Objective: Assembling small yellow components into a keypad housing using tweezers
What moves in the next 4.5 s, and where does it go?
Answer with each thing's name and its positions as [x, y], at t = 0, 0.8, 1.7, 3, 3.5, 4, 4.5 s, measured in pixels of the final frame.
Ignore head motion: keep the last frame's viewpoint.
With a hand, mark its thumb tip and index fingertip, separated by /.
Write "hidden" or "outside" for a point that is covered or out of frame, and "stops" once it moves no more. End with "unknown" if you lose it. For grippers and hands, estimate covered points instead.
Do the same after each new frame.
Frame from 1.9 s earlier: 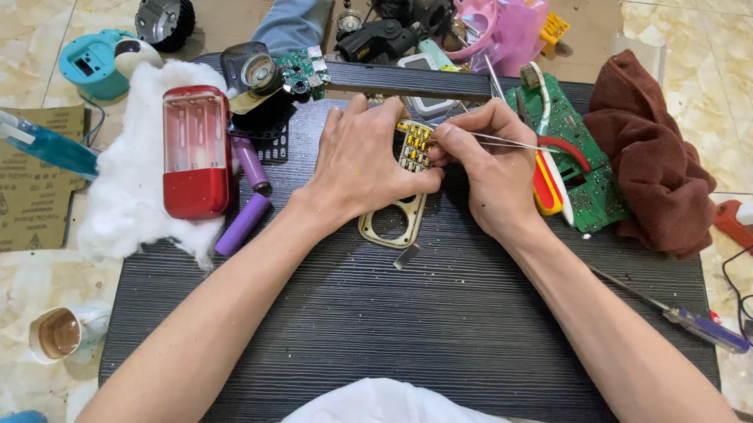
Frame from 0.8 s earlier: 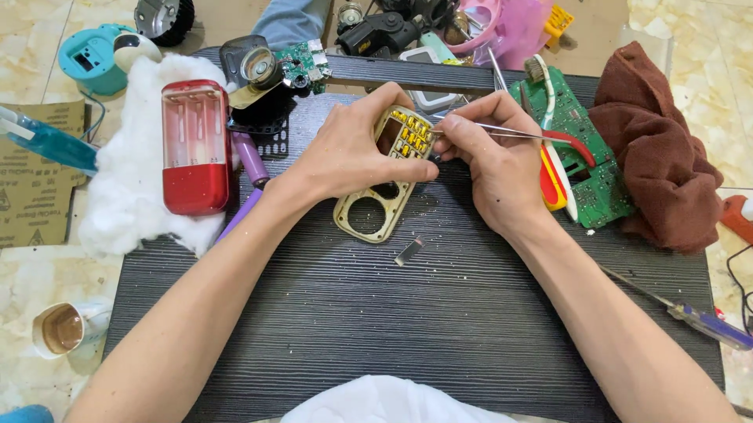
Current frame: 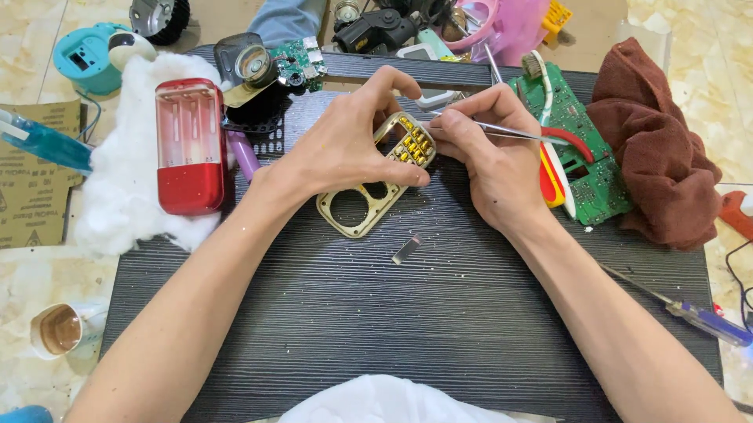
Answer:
gold keypad housing with yellow buttons: [376, 175] [382, 153] [381, 146] [377, 152] [377, 151] [378, 152] [395, 164]
left hand: [425, 181]/[414, 103] [440, 175]/[405, 113] [439, 172]/[398, 126] [443, 158]/[391, 126] [446, 157]/[391, 128] [448, 157]/[389, 120] [450, 149]/[407, 120]
right hand: [447, 113]/[457, 118] [441, 121]/[454, 121] [446, 114]/[463, 120] [434, 119]/[446, 126] [435, 121]/[445, 128] [435, 117]/[447, 126] [445, 110]/[466, 114]

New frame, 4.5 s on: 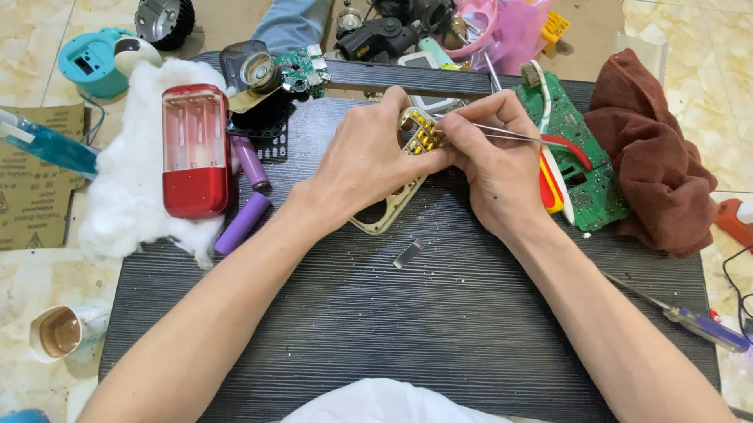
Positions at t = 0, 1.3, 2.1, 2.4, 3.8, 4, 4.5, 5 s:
left hand: [451, 155]/[409, 127] [424, 131]/[417, 108] [432, 129]/[418, 113] [433, 127]/[418, 115] [428, 129]/[424, 115] [428, 129]/[426, 116] stops

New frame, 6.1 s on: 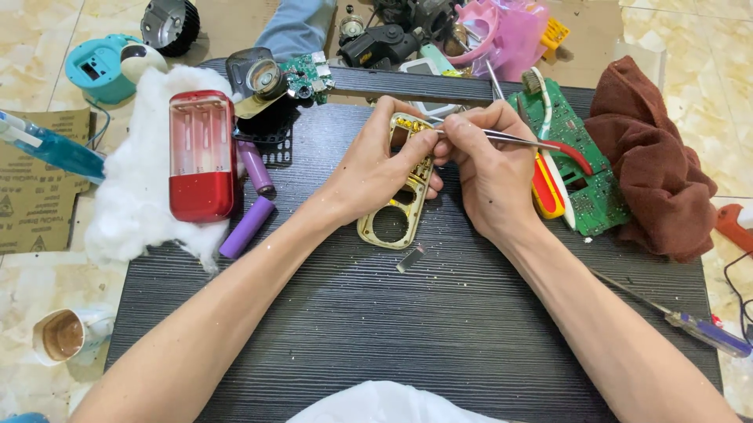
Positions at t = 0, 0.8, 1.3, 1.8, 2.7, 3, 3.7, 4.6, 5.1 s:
left hand: [432, 133]/[428, 123] [432, 133]/[427, 124] [435, 144]/[424, 111] [434, 138]/[427, 108] [430, 134]/[421, 111] stops

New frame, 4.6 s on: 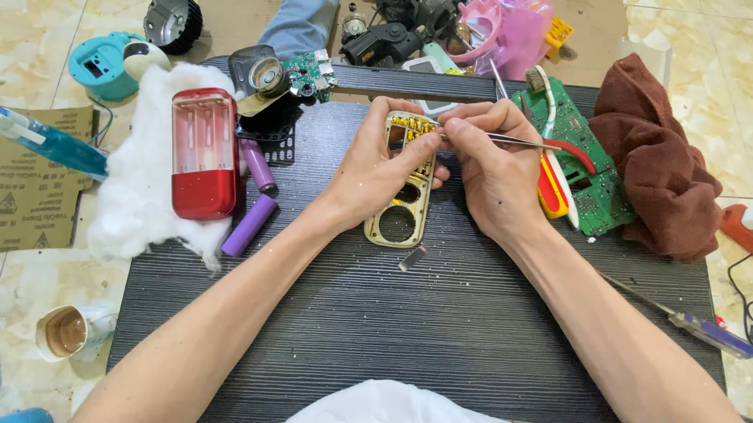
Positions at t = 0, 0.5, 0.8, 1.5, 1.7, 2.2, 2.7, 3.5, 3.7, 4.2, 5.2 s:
gold keypad housing with yellow buttons: [401, 179] [401, 179] [404, 179] [426, 174] [426, 166] [425, 157] [419, 152] [420, 172] [420, 168] [416, 164] [416, 156]
metal tweezers: [495, 139] [496, 140] [497, 141] [490, 148] [489, 148] [494, 150] [488, 151] [489, 153] [490, 144] [479, 143] [454, 156]
left hand: [436, 136]/[426, 113] [435, 135]/[424, 112] [435, 137]/[427, 114] [435, 148]/[404, 110] [430, 141]/[392, 108] [418, 136]/[404, 88] [410, 129]/[396, 94] [438, 136]/[408, 101] [411, 128]/[387, 101] [419, 123]/[391, 103] [416, 129]/[402, 92]
right hand: [454, 119]/[471, 130] [453, 120]/[470, 130] [452, 123]/[470, 133] [445, 116]/[447, 113] [444, 122]/[448, 113] [448, 123]/[453, 121] [440, 131]/[445, 125] [470, 113]/[444, 124] [460, 114]/[446, 103] [444, 137]/[434, 121] [437, 125]/[442, 153]

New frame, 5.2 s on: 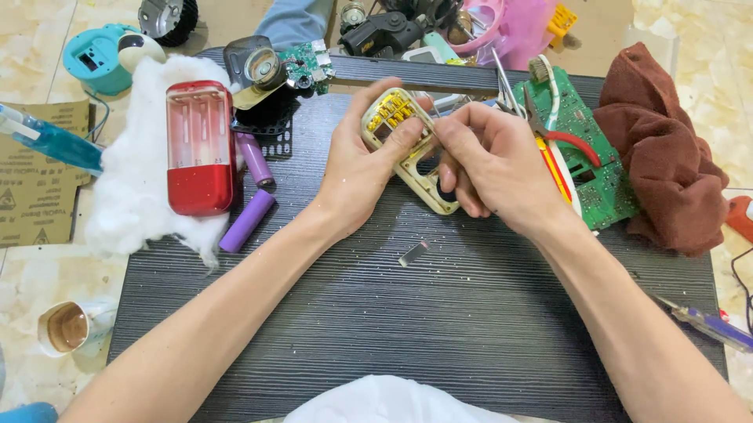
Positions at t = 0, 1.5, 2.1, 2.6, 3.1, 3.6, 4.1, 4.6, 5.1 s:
gold keypad housing with yellow buttons: [416, 150] [408, 161] [408, 161] [409, 161] [408, 164] stops
metal tweezers: [456, 150] [457, 169] stops
left hand: [416, 122]/[402, 84] [424, 118]/[422, 95] stops
right hand: [439, 118]/[443, 147] [428, 131]/[435, 155] [427, 131]/[438, 154] [426, 127]/[442, 153] [423, 130]/[439, 158] [423, 128]/[439, 157] [424, 125]/[443, 156] [423, 129]/[439, 157] [423, 133]/[445, 153]

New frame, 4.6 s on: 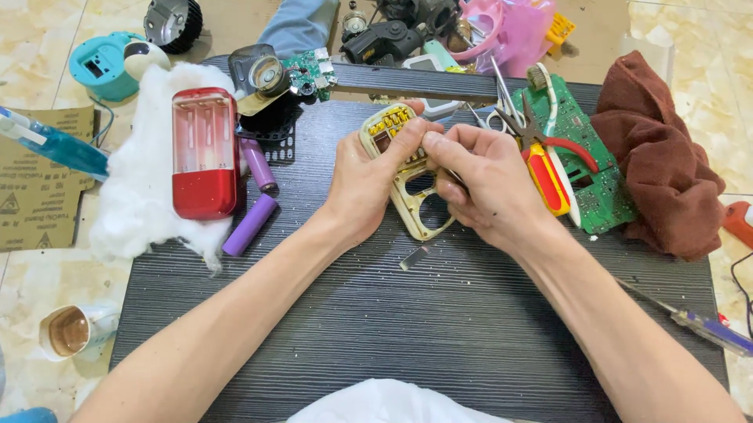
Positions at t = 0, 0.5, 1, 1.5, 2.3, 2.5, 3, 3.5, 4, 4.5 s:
gold keypad housing with yellow buttons: [409, 172] [411, 174] [409, 174] [408, 174] [407, 173] [408, 173] [407, 175] [407, 173] [388, 170] [377, 177]
metal tweezers: [453, 175] [457, 177] [457, 177] [453, 178] [452, 177] [455, 178] [455, 178] [453, 177] [472, 146] [497, 141]
left hand: [422, 122]/[425, 108] [422, 125]/[427, 107] [422, 125]/[427, 109] [423, 122]/[427, 109] [424, 123]/[425, 108] [421, 124]/[424, 111] [424, 120]/[426, 110] [425, 119]/[423, 108] [424, 139]/[417, 120] [426, 193]/[413, 77]
right hand: [425, 136]/[441, 163] [425, 139]/[446, 159] [424, 140]/[440, 156] [423, 136]/[434, 160] [423, 135]/[434, 160] [424, 136]/[432, 160] [420, 137]/[431, 158] [426, 134]/[436, 159] [482, 135]/[442, 108] [469, 123]/[444, 116]

